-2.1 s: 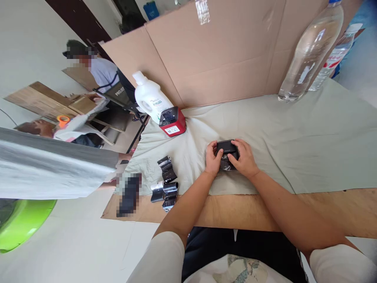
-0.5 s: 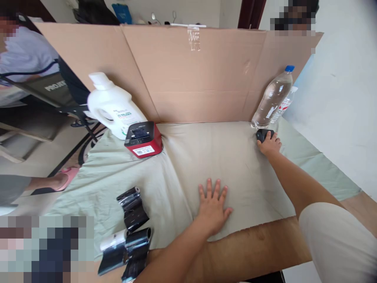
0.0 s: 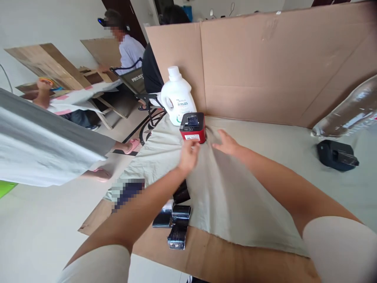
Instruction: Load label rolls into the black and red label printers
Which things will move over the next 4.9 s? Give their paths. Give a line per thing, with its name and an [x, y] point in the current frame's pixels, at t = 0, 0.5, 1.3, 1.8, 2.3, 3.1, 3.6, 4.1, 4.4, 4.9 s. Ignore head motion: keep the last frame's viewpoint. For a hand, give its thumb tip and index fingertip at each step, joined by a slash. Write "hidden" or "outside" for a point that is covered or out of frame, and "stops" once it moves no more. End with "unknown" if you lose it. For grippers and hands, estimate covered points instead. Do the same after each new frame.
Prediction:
red label printer: [193, 128] [199, 129] [268, 180] [266, 179] [266, 181] stops
label roll with black strip: [181, 192] [181, 192] [181, 192] [181, 192] [181, 192] [181, 192] [181, 192] [181, 192] [181, 192] [206, 187]
label roll with black strip: hidden hidden hidden hidden [271, 180] [269, 177] [275, 173] [164, 179] [164, 184] [173, 188]
left hand: [201, 142]/[201, 140] [191, 127]/[191, 123] [263, 188]/[252, 173] [254, 180]/[258, 162] [263, 180]/[249, 153] [263, 177]/[263, 172] [272, 175]/[268, 164] [174, 174]/[167, 165] [169, 178]/[170, 166] [207, 184]/[208, 177]
right hand: [213, 144]/[217, 129] [206, 145]/[210, 126] [274, 213]/[300, 192] [288, 188]/[279, 190] [278, 191]/[293, 172] [303, 197]/[287, 180] [304, 198]/[286, 181] [302, 196]/[285, 182] [300, 195]/[284, 182] [296, 193]/[284, 182]

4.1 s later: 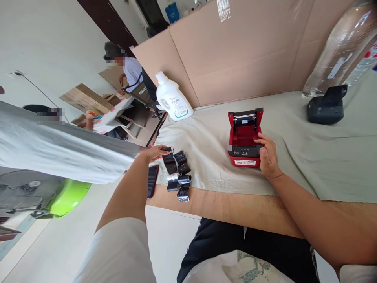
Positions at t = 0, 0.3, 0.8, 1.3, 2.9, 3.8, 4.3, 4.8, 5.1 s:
red label printer: [245, 145] [245, 145] [244, 145] [244, 145] [245, 142] [243, 142] [200, 119] [189, 120] [189, 120]
label roll with black strip: [181, 162] [181, 162] [197, 159] [250, 145] hidden hidden hidden hidden hidden
left hand: [174, 154]/[170, 150] [173, 159]/[174, 151] [198, 158]/[201, 153] [249, 142]/[252, 135] [234, 149]/[237, 140] unknown
right hand: [263, 148]/[255, 142] [262, 148]/[254, 142] [261, 147]/[254, 142] [262, 147]/[256, 140] [242, 157]/[255, 140] [265, 141]/[256, 137] [241, 159]/[239, 153] [240, 161]/[237, 158] [240, 161]/[237, 160]

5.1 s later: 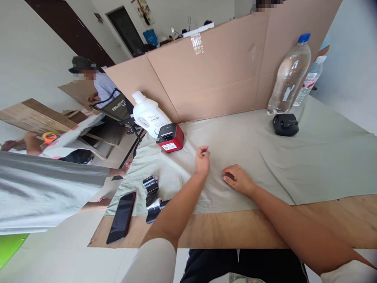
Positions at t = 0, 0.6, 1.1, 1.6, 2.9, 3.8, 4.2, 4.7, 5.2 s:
black label printer: [285, 124] [285, 124] [276, 127] [276, 126] [225, 166] stops
left hand: [206, 151]/[205, 148] [218, 168]/[219, 167] [218, 169]/[221, 168] [219, 169]/[222, 168] [214, 166]/[216, 157] [216, 166]/[217, 155] [214, 164]/[216, 162] [222, 160]/[225, 157] [225, 163]/[225, 159]
right hand: [224, 177]/[222, 175] [256, 132]/[262, 124] [274, 132]/[283, 123] [258, 127]/[275, 117] [227, 164]/[233, 151] [228, 164]/[231, 151] [232, 158]/[232, 157] [235, 156]/[232, 155] [235, 156]/[232, 156]

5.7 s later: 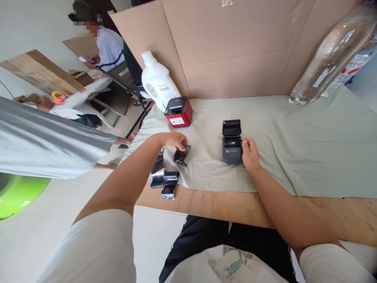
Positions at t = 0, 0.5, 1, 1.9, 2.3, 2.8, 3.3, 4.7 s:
black label printer: [232, 148] [233, 147] [234, 147] [237, 145] [236, 146] [235, 147] [235, 146] [242, 146]
label roll with black strip: [158, 164] [157, 157] [200, 147] [236, 148] [235, 144] [147, 157] [152, 159] [152, 159]
thin label roll with crinkled black strip: [183, 153] [172, 152] stops
label roll with glossy black strip: [171, 182] [171, 182] [171, 182] [171, 182] [171, 182] [171, 182] [172, 181] [235, 146]
left hand: [185, 151]/[186, 149] [158, 154]/[160, 147] [197, 149]/[203, 143] [234, 145]/[235, 138] [234, 142]/[232, 133] [153, 157]/[156, 151] [170, 177]/[175, 171] [226, 125]/[225, 119]
right hand: [244, 139]/[241, 140] [244, 140]/[241, 140] [237, 143]/[241, 140] [244, 143]/[242, 139] [244, 140]/[242, 138] [242, 141]/[241, 139] [241, 141]/[241, 139] [245, 146]/[238, 150]

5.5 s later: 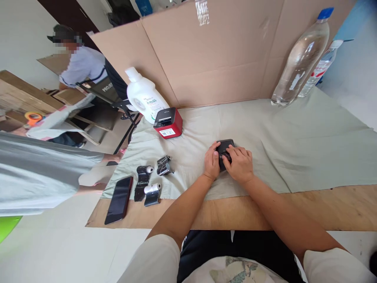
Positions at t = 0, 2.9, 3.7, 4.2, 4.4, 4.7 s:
black label printer: [225, 154] [283, 117] stops
red label printer: [168, 123] [222, 144] [221, 145] [226, 147] [228, 148] [230, 148]
left hand: [215, 152]/[220, 144] [209, 150]/[209, 143] [214, 148]/[205, 129] [224, 140]/[226, 137] [224, 146]/[226, 142] [224, 145]/[228, 138]
right hand: [223, 156]/[223, 150] [235, 160]/[240, 144] [225, 160]/[225, 151] [233, 157]/[234, 141] stops

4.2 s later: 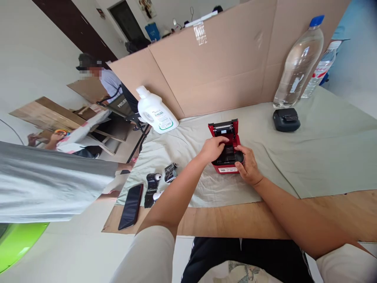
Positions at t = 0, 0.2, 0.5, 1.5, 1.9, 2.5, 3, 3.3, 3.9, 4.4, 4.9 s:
label roll with black strip: [228, 149] [229, 149] [229, 149] [160, 177] [160, 175] [161, 172] stops
thin label roll with crinkled black strip: [171, 172] [171, 172] [171, 172] [171, 172] [192, 168] [230, 152] [228, 152] [228, 154] hidden hidden hidden
left hand: [226, 146]/[228, 142] [227, 152]/[229, 148] [227, 150]/[231, 143] [166, 170]/[170, 162] [189, 168]/[194, 160] [229, 151]/[234, 146] [227, 152]/[230, 147] [230, 145]/[234, 145] [210, 156]/[218, 149] [217, 165]/[216, 151] [218, 166]/[216, 152]
right hand: [235, 163]/[236, 146] [236, 162]/[235, 147] [236, 163]/[235, 147] [236, 162]/[235, 148] [236, 162]/[235, 150] [230, 166]/[235, 150] [237, 160]/[233, 160] [237, 161]/[232, 160] [229, 167]/[232, 158] [226, 168]/[234, 148] [227, 168]/[234, 150]

